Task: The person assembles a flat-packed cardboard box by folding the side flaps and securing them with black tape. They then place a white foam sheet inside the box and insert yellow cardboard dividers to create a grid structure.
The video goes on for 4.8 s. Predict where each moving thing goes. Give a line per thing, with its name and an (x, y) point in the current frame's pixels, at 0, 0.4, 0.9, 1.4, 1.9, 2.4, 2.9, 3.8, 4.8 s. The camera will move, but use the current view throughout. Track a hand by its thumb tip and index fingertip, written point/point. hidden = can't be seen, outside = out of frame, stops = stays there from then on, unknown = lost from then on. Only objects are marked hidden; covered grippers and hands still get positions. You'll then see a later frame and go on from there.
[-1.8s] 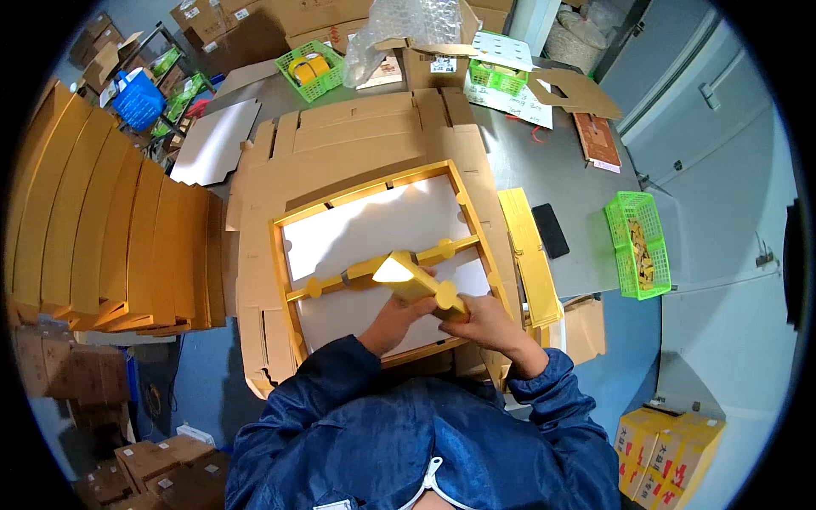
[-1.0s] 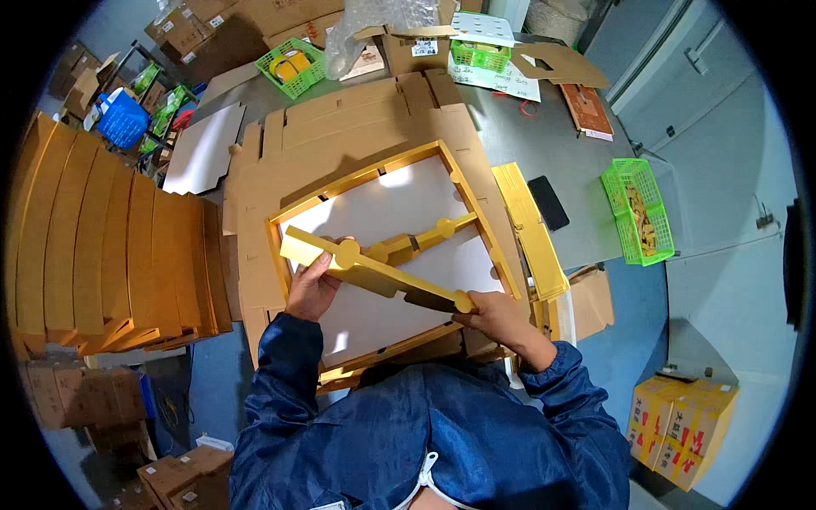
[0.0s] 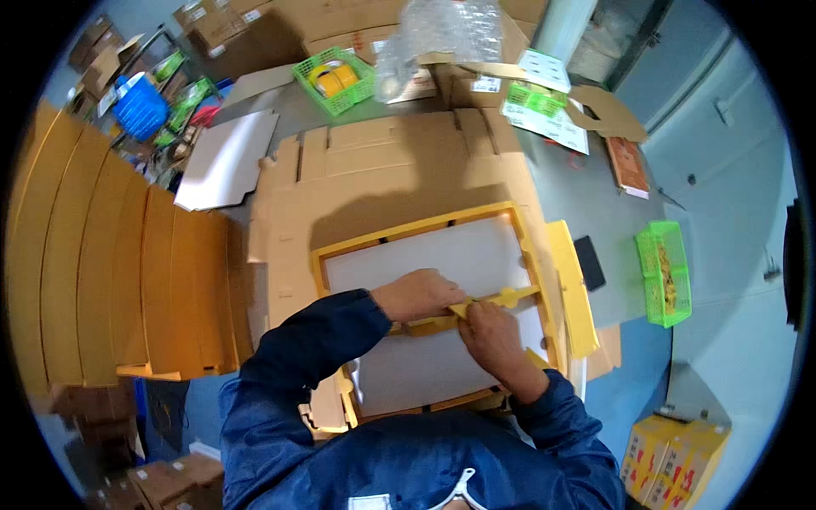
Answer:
yellow cardboard box tray with white foam lining: (436, 316) (429, 315) (425, 312) (432, 309) (432, 309) (432, 309) (432, 309) (428, 293) (423, 306)
yellow cardboard divider strip: (464, 312) (488, 288) (477, 275) (478, 301) (481, 300) (480, 301) (478, 298) (454, 313) (444, 336)
left hand: (448, 312)/(457, 297) (430, 234)/(419, 226) (428, 234)/(419, 226) (466, 311)/(463, 304) (467, 307)/(467, 303) (465, 306)/(466, 303) (462, 301)/(463, 299) (358, 349)/(366, 338) (366, 359)/(352, 349)
right hand: (462, 317)/(473, 313) (468, 252)/(476, 257) (457, 240)/(468, 241) (479, 321)/(496, 319) (486, 314)/(495, 317) (479, 317)/(484, 323) (474, 309)/(481, 312) (480, 394)/(477, 386) (386, 350)/(385, 336)

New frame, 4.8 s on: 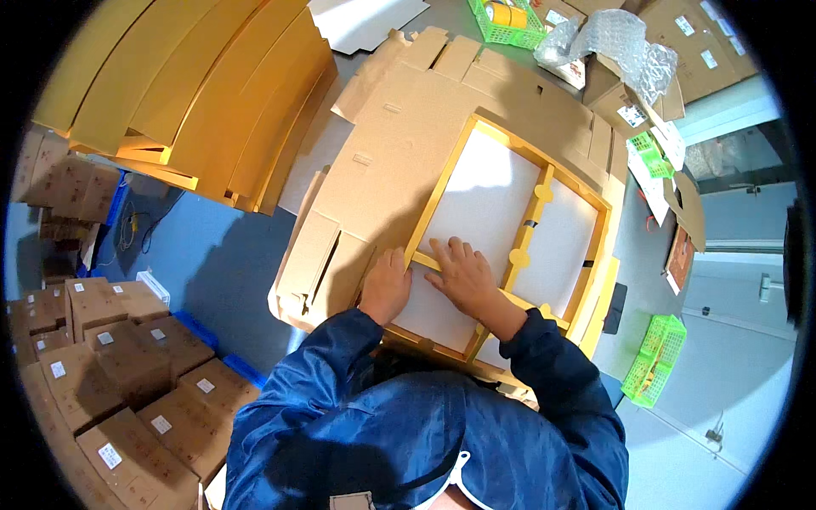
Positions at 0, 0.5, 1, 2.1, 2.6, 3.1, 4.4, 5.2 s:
yellow cardboard divider strip: (491, 291) (489, 291) (487, 289) (490, 293) (497, 306) stops
yellow cardboard divider strip: (603, 303) (603, 303) (603, 303) (603, 303) (591, 308) (590, 347) (504, 298) (517, 304)
left hand: (410, 269)/(403, 251) (410, 271)/(404, 257) (407, 270)/(403, 254) (499, 299)/(488, 288) (496, 306)/(491, 273) (528, 306)/(528, 271) (475, 252)/(490, 247) (436, 289)/(430, 271)
right hand: (437, 272)/(445, 257) (435, 272)/(444, 265) (430, 264)/(439, 252) (529, 288)/(530, 282) (584, 326)/(605, 326) (584, 338)/(611, 328) (510, 366)/(544, 324) (562, 346)/(579, 320)

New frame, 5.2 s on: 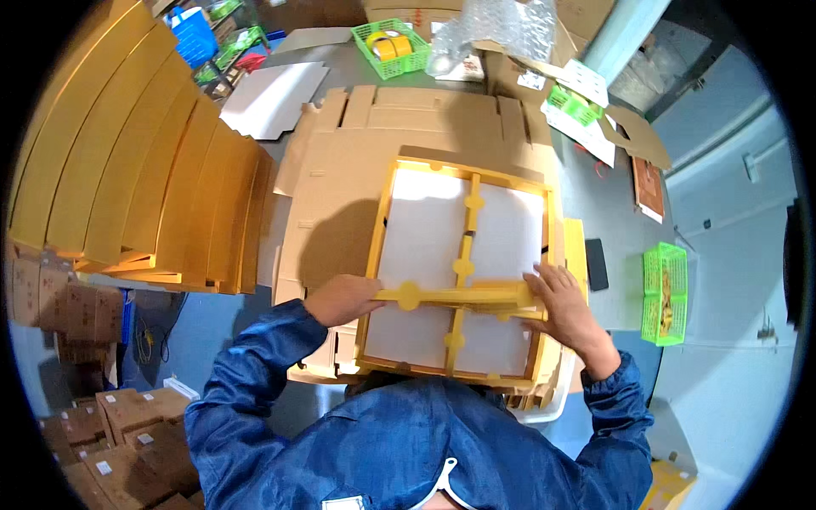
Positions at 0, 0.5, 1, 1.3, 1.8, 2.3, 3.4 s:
yellow cardboard divider strip: (456, 296) (481, 237) (466, 239) (456, 233) (473, 228) (473, 234) (479, 233)
left hand: (386, 310)/(378, 297) (385, 243)/(372, 228) (388, 250)/(379, 246) (407, 236)/(404, 219) (464, 238)/(462, 229) (467, 248)/(461, 242) (517, 252)/(516, 251)
right hand: (524, 317)/(528, 286) (430, 232)/(433, 230) (412, 235)/(416, 233) (454, 231)/(467, 213) (481, 241)/(490, 239) (478, 244)/(489, 249) (527, 293)/(536, 287)

